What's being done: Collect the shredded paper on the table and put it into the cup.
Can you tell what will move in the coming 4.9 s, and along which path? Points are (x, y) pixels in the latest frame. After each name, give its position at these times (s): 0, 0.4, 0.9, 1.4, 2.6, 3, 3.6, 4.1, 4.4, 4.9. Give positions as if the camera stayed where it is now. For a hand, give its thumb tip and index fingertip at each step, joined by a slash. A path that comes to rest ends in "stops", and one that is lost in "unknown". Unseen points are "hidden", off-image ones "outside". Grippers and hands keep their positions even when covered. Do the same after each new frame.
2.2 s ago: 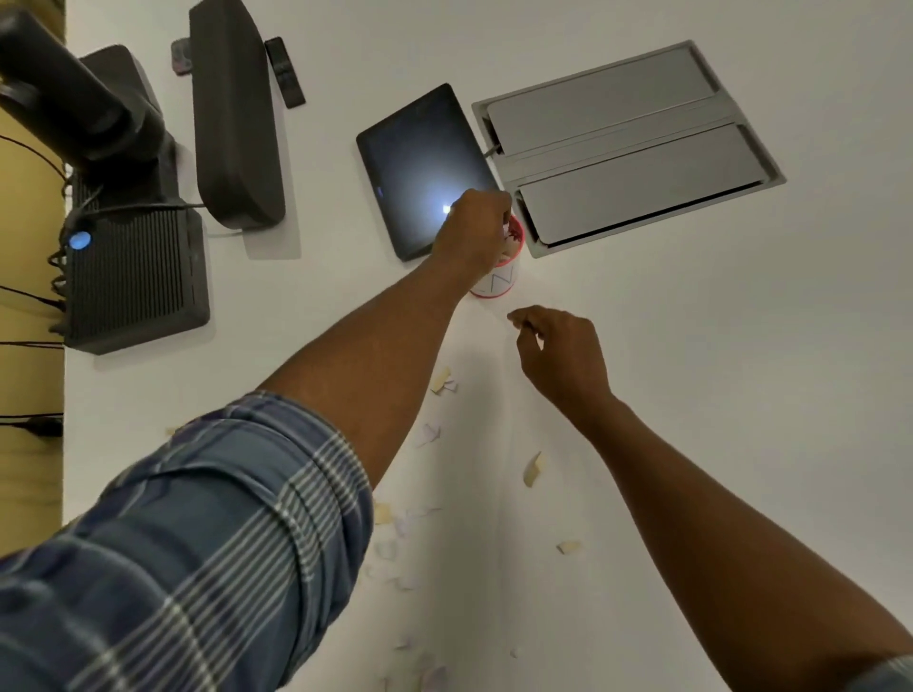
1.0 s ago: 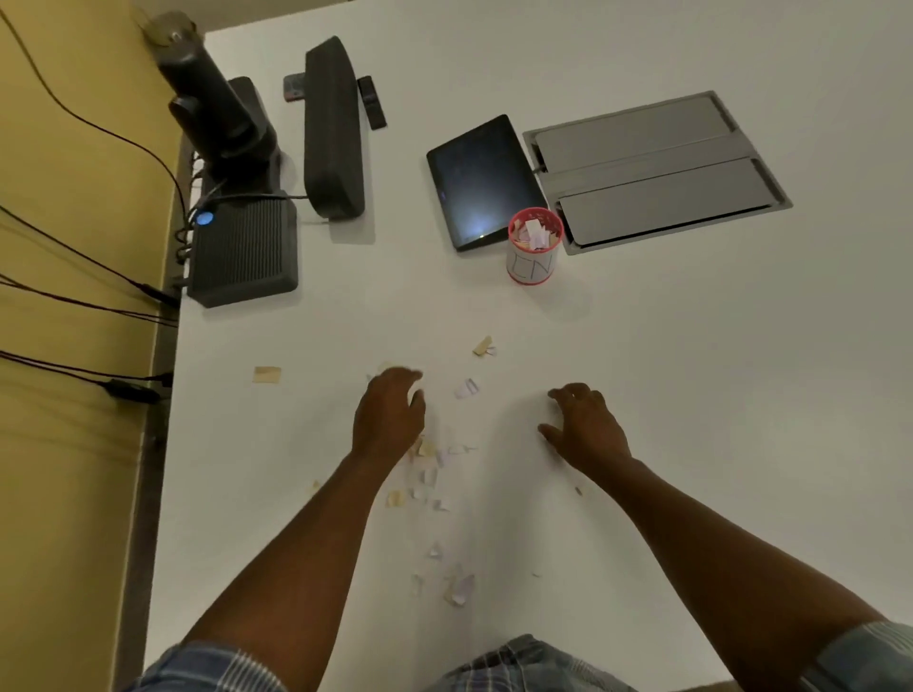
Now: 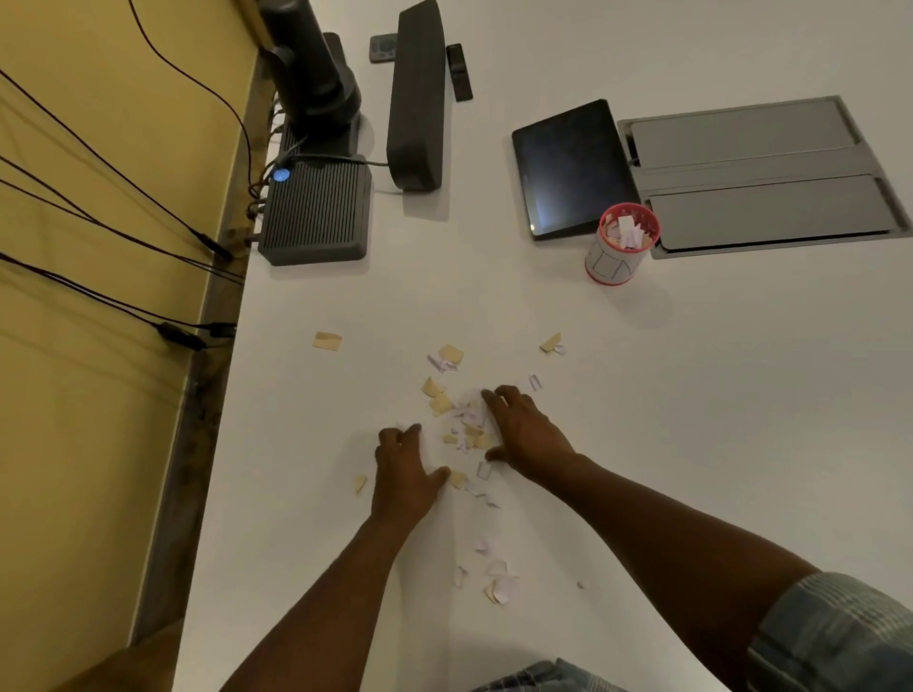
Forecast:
shredded paper scraps: (465, 425) (450, 419) (455, 427) (472, 432) (478, 451) (632, 227) (532, 316) (598, 224) (632, 235) (473, 460)
left hand: (448, 467)/(412, 425) (394, 363)/(366, 329) (419, 360)/(403, 342) (457, 417)/(462, 384) (480, 418)/(485, 411) (531, 328)/(527, 322) (546, 306)/(543, 300) (605, 221)/(609, 215) (641, 223)/(634, 211) (646, 232)/(635, 218)
right hand: (488, 455)/(487, 388) (468, 435)/(455, 414) (495, 414)/(491, 413) (556, 357)/(553, 347) (560, 376)/(555, 376) (642, 229)/(644, 228) (626, 243)/(625, 236) (654, 212)/(659, 183) (673, 262)/(661, 255) (647, 309)/(638, 302)

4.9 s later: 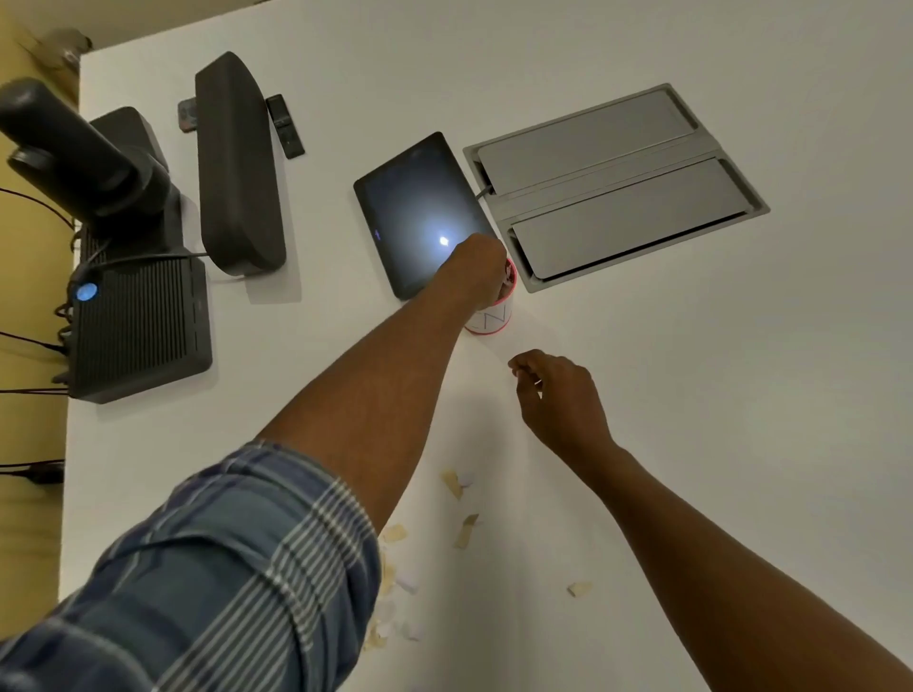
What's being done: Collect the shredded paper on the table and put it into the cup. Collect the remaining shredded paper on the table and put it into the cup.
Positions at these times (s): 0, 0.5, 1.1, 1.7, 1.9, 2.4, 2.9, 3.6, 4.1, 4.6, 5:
shredded paper scraps: (392, 571) (392, 571) (392, 571) (392, 571) (392, 571) (393, 612) (388, 612) (399, 593) (382, 623) (395, 617) (402, 597)
left hand: (504, 278)/(492, 263) (425, 412)/(429, 386) (345, 687)/(336, 646) outside/(249, 650) outside/(292, 659) outside (373, 690)/(335, 639) (416, 682)/(371, 582) (378, 680)/(341, 619) (356, 680)/(355, 658) (341, 599)/(341, 603)
right hand: (522, 369)/(513, 361) (500, 453)/(489, 440) (543, 609)/(533, 569) (537, 653)/(532, 623) outside/(513, 658) outside/(473, 690) (429, 661)/(423, 626) (397, 638)/(372, 536) (398, 611)/(390, 611) (411, 602)/(410, 602) (424, 517)/(427, 520)

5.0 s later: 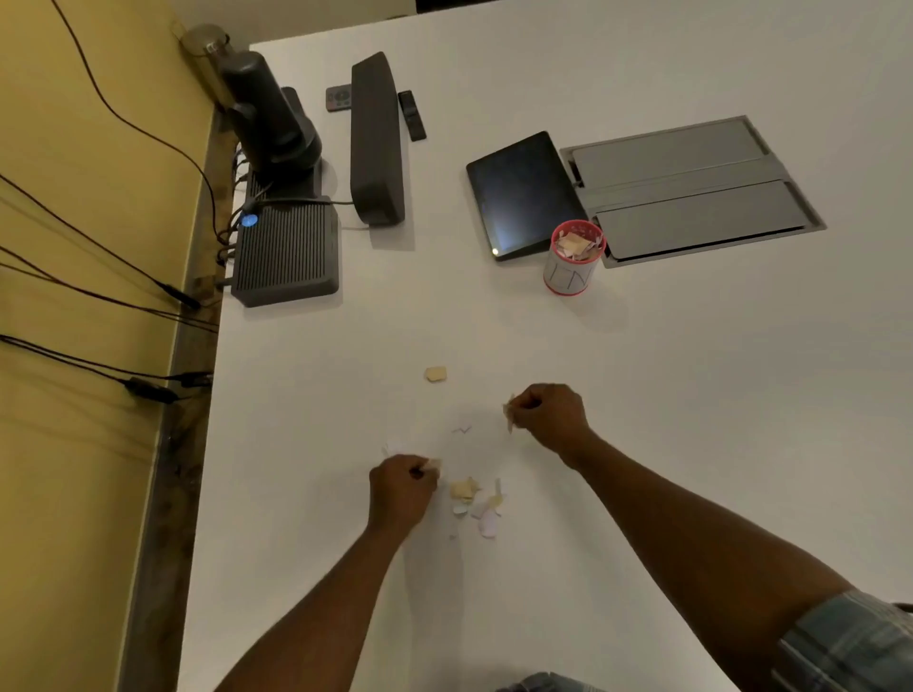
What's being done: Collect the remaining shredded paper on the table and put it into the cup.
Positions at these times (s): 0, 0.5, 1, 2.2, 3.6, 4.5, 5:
shredded paper scraps: (478, 485) (588, 239) (571, 225) (595, 243) (471, 498) (462, 493) (470, 506)
left hand: (435, 471)/(433, 475) (516, 280)/(514, 278) (570, 214)/(563, 228) (600, 238)/(590, 231) (359, 470)/(352, 440) (393, 478)/(398, 453) (480, 533)/(448, 453)
right hand: (512, 415)/(514, 417) (598, 246)/(604, 243) (588, 224)/(587, 229) (628, 229)/(614, 226) (530, 427)/(518, 399) (458, 403)/(427, 371) (489, 503)/(474, 472)

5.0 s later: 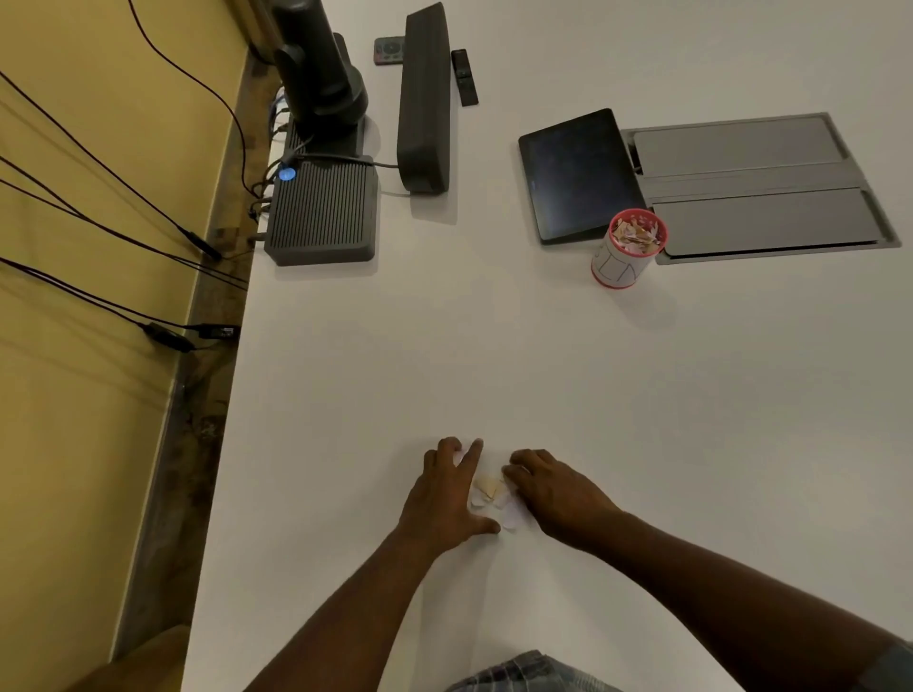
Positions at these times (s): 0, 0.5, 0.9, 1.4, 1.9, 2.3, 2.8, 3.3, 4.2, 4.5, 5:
shredded paper scraps: (494, 495) (489, 510) (498, 502) (469, 402) (514, 348) (533, 300) (605, 229) (659, 240) (507, 505) (507, 505) (499, 507)
left hand: (503, 524)/(476, 438) (492, 509)/(489, 511) (462, 500)/(466, 492) (472, 408)/(473, 404) (518, 347)/(518, 336) (535, 299)/(536, 290) (600, 229)/(600, 225) (659, 245)/(651, 226) (536, 301)/(548, 294) (497, 382)/(506, 372) (527, 532)/(500, 483)
right hand: (515, 495)/(501, 462) (510, 533)/(499, 506) (520, 496)/(511, 489) (581, 351)/(585, 342) (635, 227)/(641, 228) (625, 238)/(627, 236) (653, 227)/(657, 215) (697, 297)/(683, 285) (598, 319)/(588, 285) (593, 319)/(590, 315) (532, 464)/(523, 440)

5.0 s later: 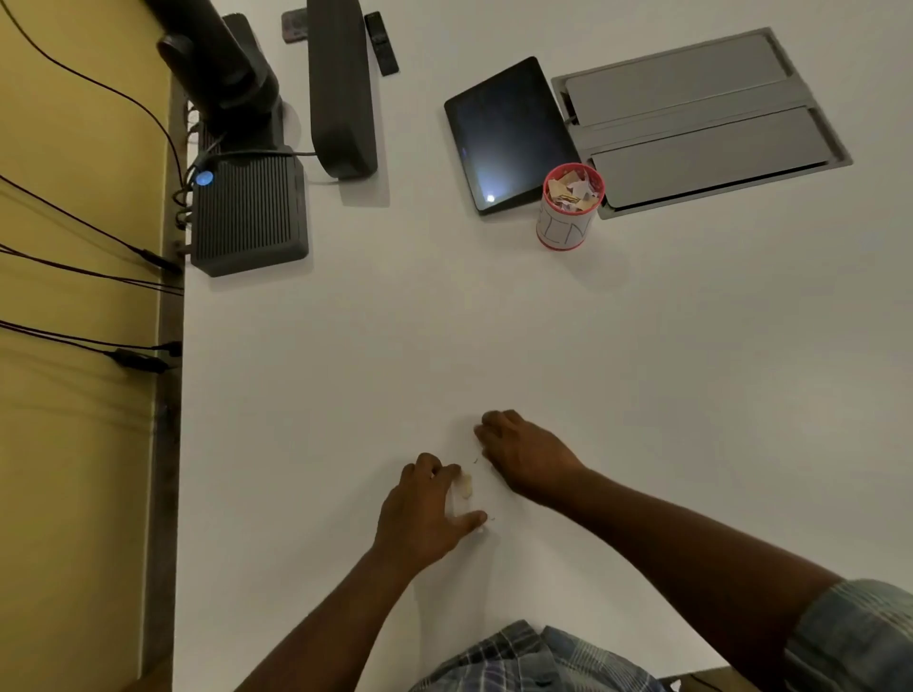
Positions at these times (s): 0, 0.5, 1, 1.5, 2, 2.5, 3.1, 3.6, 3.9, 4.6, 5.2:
shredded paper scraps: (462, 492) (465, 530) (466, 531) (458, 541) (432, 525) (499, 470) (510, 478) (515, 470) (518, 466) (526, 455) (590, 202)
left hand: (487, 515)/(459, 468) (450, 516)/(457, 509) (456, 540)/(439, 514) (448, 539)/(447, 536) (433, 529)/(437, 524) (394, 510)/(395, 499) (392, 494)/(407, 488) (404, 524)/(405, 511) (402, 521)/(406, 519) (413, 484)/(417, 477) (523, 244)/(528, 237)
right hand: (487, 446)/(479, 422) (494, 494)/(489, 491) (488, 505)/(483, 479) (502, 544)/(497, 538) (494, 517)/(480, 511) (499, 465)/(501, 455) (508, 470)/(508, 464) (492, 497)/(485, 495) (501, 517)/(482, 497) (525, 448)/(525, 447) (590, 204)/(594, 197)

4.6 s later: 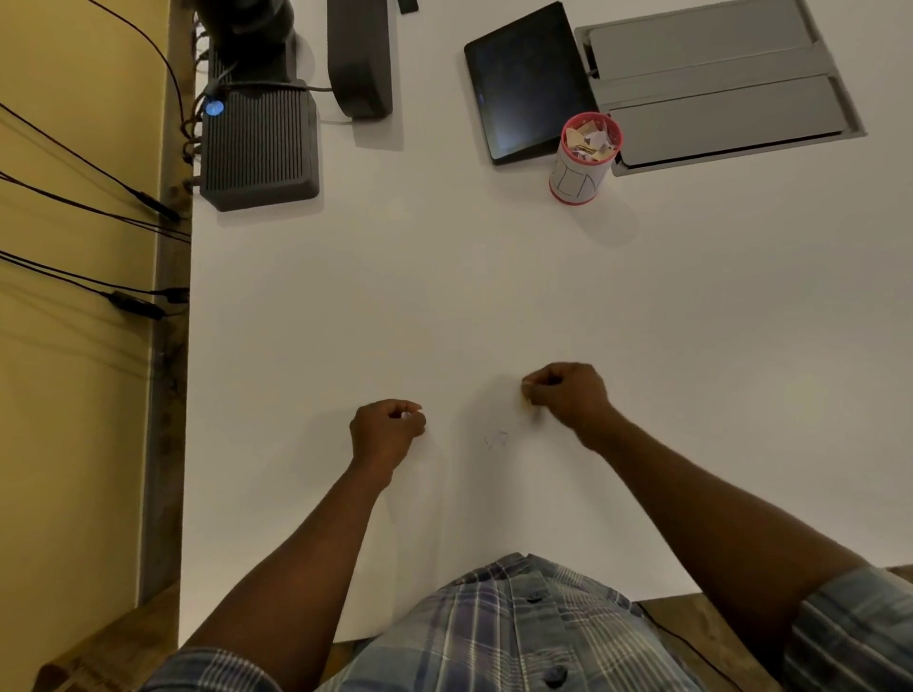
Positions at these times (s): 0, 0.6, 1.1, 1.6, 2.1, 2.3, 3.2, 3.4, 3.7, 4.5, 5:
shredded paper scraps: (526, 395) (608, 147) (592, 131) (587, 146) stops
left hand: (416, 418)/(421, 411) (539, 187)/(544, 179) (578, 123)/(586, 133) (590, 112)/(583, 124) (573, 115)/(573, 108) (528, 157)/(537, 140) (446, 385)/(415, 336) (446, 385)/(416, 336) (446, 386)/(415, 337) (451, 327)/(420, 293) (450, 312)/(424, 278)
right hand: (526, 390)/(526, 387) (608, 151)/(612, 142) (592, 130)/(602, 118) (600, 138)/(607, 133) (587, 137)/(602, 121) (589, 142)/(593, 124) (485, 447)/(489, 424) (497, 453)/(494, 454) (494, 458)/(488, 457) (574, 238)/(576, 230) (600, 123)/(598, 131)

